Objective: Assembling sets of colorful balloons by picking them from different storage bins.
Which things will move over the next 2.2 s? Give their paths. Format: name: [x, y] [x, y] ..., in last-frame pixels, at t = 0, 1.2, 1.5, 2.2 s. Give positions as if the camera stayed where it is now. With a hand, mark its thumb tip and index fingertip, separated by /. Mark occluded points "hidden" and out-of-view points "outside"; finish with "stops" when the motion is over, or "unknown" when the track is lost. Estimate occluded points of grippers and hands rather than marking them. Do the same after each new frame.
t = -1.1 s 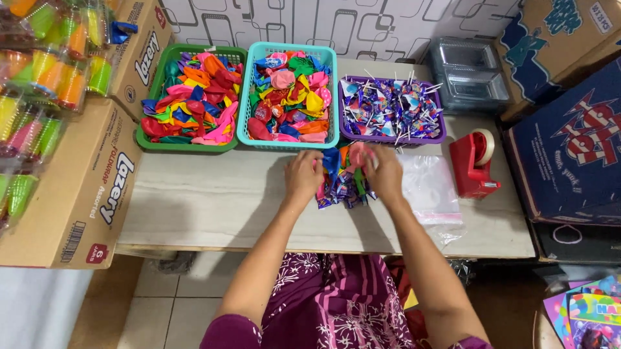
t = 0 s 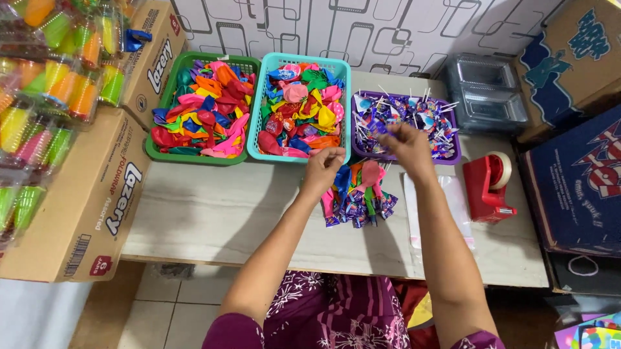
yellow balloon: [326, 117] [335, 149] [340, 172] [317, 157]
purple-wrapped lollipop: [378, 129] [358, 157] [357, 165] [343, 201]
left hand: [340, 157]/[344, 151] [331, 137]/[335, 134] [340, 168]/[339, 163] [325, 162]/[333, 152]
right hand: [382, 140]/[383, 132] [358, 158]/[357, 151] [360, 169]/[358, 165] [348, 212]/[348, 203]

